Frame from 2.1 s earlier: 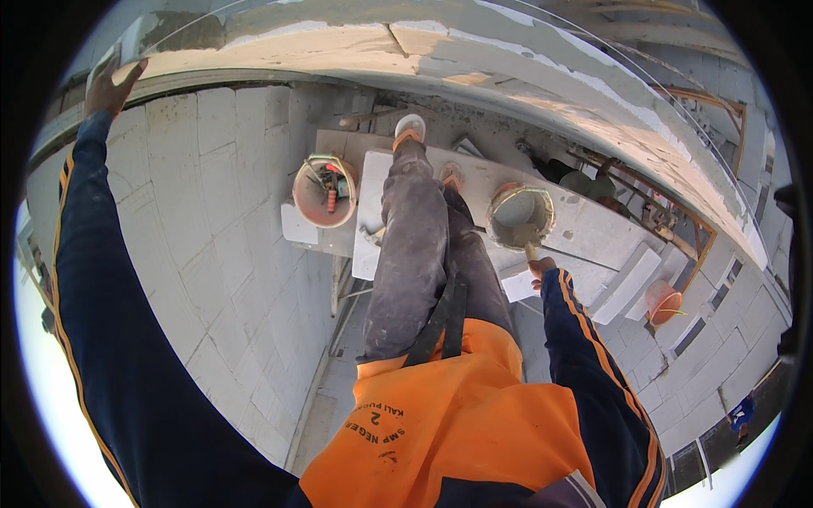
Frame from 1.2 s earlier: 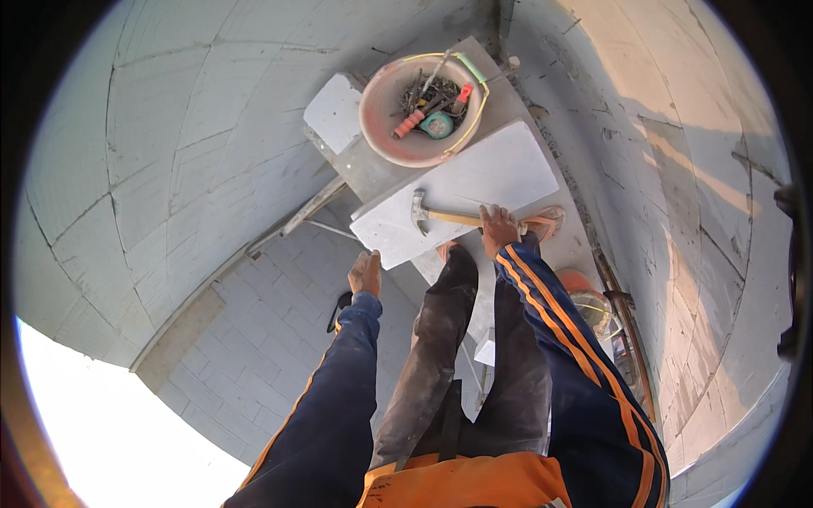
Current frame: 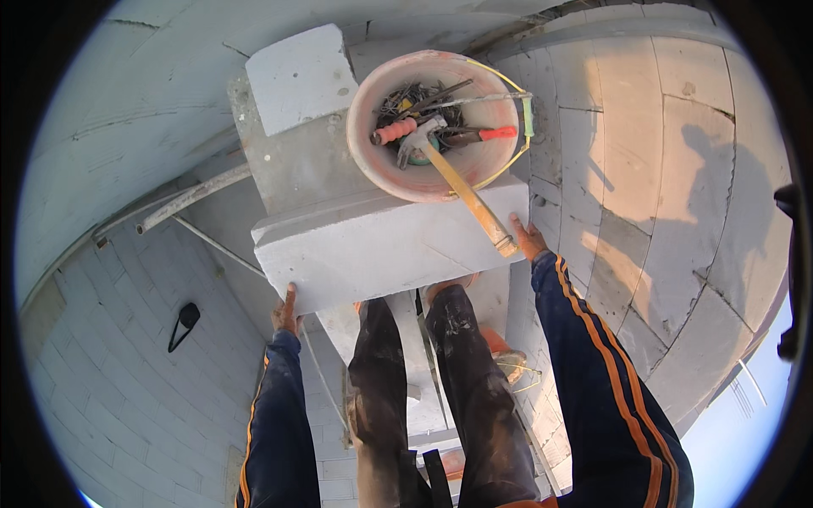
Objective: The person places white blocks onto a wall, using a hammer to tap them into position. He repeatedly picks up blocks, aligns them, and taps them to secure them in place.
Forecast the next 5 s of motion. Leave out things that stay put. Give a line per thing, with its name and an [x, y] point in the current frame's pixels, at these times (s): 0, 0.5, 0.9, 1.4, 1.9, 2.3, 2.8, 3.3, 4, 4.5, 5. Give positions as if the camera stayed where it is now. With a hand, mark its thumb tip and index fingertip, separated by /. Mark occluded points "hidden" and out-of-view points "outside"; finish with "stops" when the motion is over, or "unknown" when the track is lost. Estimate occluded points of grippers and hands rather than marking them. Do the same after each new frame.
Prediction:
large white block: [394, 251] [397, 270] [404, 276] [558, 488] hidden [762, 332] [746, 310] [746, 302] [749, 303] [751, 298] [733, 302]
left hand: [290, 286]/[290, 288] [279, 304]/[240, 301] [270, 331]/[262, 291] outside unknown
right hand: [516, 211]/[529, 216] [513, 236]/[529, 224] [504, 259]/[504, 245] outside/[632, 489] unknown

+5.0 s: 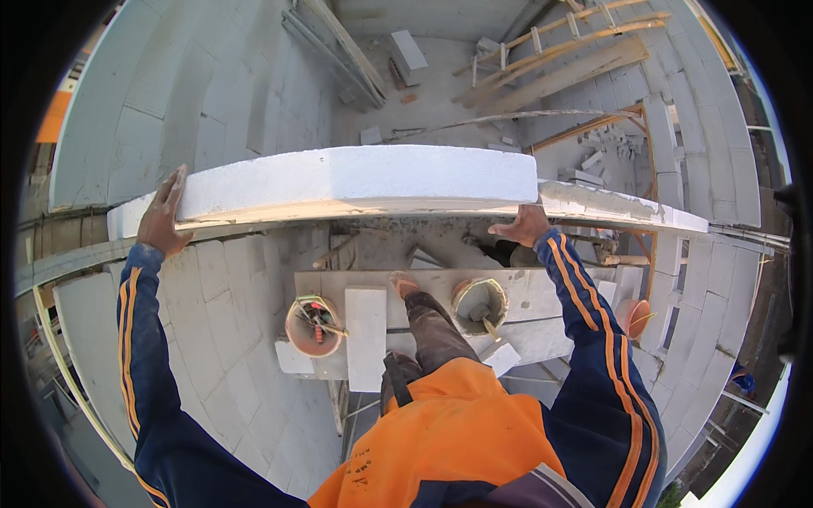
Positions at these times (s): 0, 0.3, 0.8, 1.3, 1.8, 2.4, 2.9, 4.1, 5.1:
large white block: [362, 180] [359, 178] [354, 180] [348, 182] [357, 186] [405, 182] [414, 178] [370, 177] [370, 177]
claw hammer with wooden handle: [329, 329] [329, 329] [329, 329] [329, 329] [329, 329] [329, 329] [329, 329] [329, 329] [339, 364]
left hand: [185, 231]/[183, 166] [187, 226]/[180, 171] [191, 227]/[181, 179] [197, 228]/[185, 179] [192, 230]/[180, 183] [274, 215]/[272, 161] [300, 202]/[307, 156] [294, 203]/[251, 168] [358, 389]/[355, 385]
right hand: [494, 229]/[506, 189] [480, 215]/[479, 187] [480, 212]/[477, 187] [489, 214]/[486, 191] [478, 208]/[475, 187] [472, 203]/[470, 181] [553, 158]/[542, 164] [444, 374]/[452, 361] [420, 379]/[419, 375]

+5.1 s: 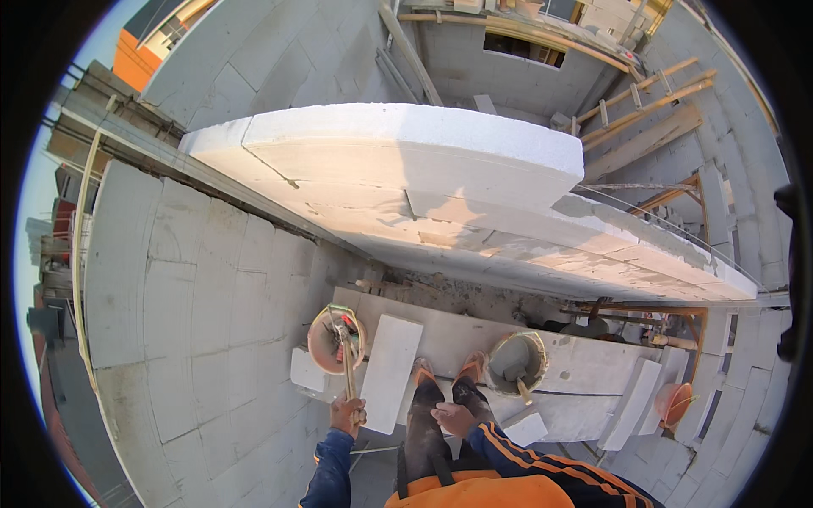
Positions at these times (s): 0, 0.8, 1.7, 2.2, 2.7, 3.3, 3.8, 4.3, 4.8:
claw hammer with wooden handle: [349, 371] [611, 287] [611, 316] [590, 283] [520, 154] [538, 213] [622, 313] [616, 279] [532, 224]
left hand: [360, 401]/[358, 396] [413, 174]/[417, 106] [416, 176]/[434, 130] [415, 171]/[434, 134] [404, 175]/[411, 126] [418, 178]/[421, 126] [285, 132]/[266, 170] [282, 134]/[263, 167] [392, 170]/[376, 119]
right hand: [433, 412]/[433, 411] [593, 288]/[601, 281] [614, 296]/[608, 294] [587, 271]/[591, 255] [511, 228]/[521, 175] [538, 250]/[548, 210] [621, 299]/[629, 280] [612, 251]/[617, 234] [537, 272]/[546, 216]

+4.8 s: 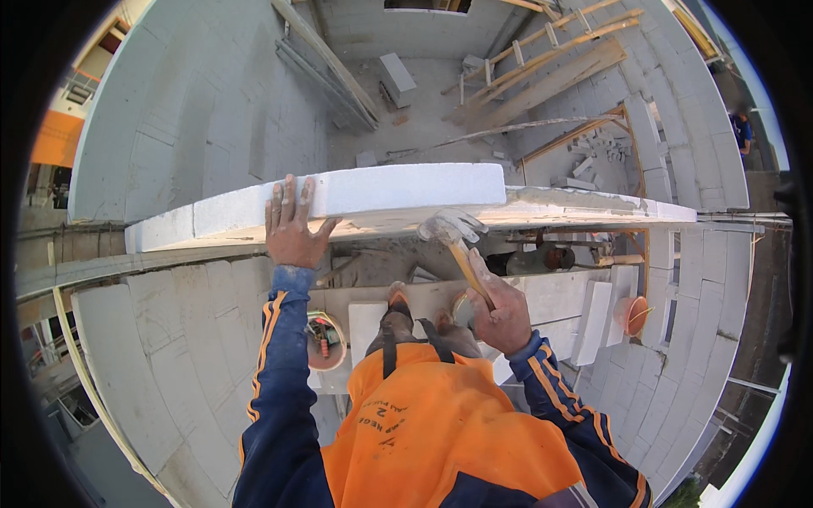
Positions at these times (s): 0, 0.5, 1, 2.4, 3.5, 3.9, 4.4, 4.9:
claw hammer with wooden handle: [467, 269] [449, 232] [458, 236] [521, 249] [467, 229] [479, 314] [521, 360] [491, 316]
left hand: [337, 219]/[310, 178] [330, 221]/[306, 181] [330, 222]/[304, 183] [327, 221]/[303, 181] [368, 218]/[367, 186] [377, 220]/[331, 181] [253, 186]/[250, 208] [215, 248]/[190, 220]
right hand: [476, 295]/[477, 255] [452, 265]/[455, 219] [462, 273]/[467, 231] [523, 243]/[524, 224] [472, 267]/[473, 234] [483, 336]/[493, 312] [520, 371]/[522, 364] [500, 334]/[499, 309]

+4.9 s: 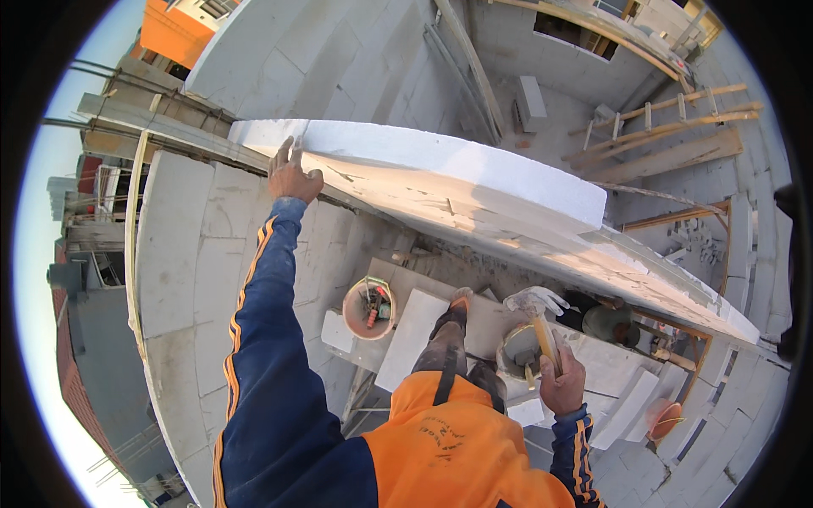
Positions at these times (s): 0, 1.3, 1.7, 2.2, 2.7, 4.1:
claw hammer with wooden handle: [545, 339] [511, 207] [517, 169] [563, 239] [558, 394] [570, 373]
left hand: [314, 169]/[301, 135] [308, 173]/[300, 142] [307, 173]/[296, 143] [362, 179]/[350, 128] [515, 212]/[518, 175] [452, 133]/[426, 97]
right hand: [546, 361]/[555, 335] [517, 276]/[527, 241] [523, 260]/[532, 207] [529, 319]/[541, 285] [537, 414]/[546, 402] [543, 381]/[549, 380]

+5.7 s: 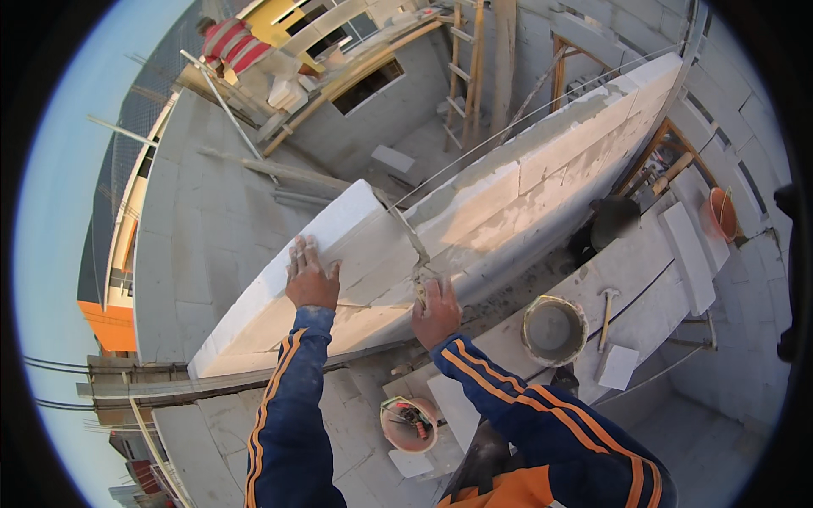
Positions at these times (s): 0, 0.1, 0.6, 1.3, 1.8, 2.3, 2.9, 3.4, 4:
mortar trowel: [420, 260] [438, 282] [458, 281] [405, 265] [394, 241] [419, 263] [435, 256] [422, 248] [556, 340]
right hand: [424, 301]/[429, 281] [439, 318]/[446, 300] [481, 280]/[462, 289] [395, 317]/[404, 294] [371, 289]/[387, 271] [452, 280]/[430, 279] [437, 309]/[443, 293] [421, 291]/[431, 273] [564, 354]/[571, 347]

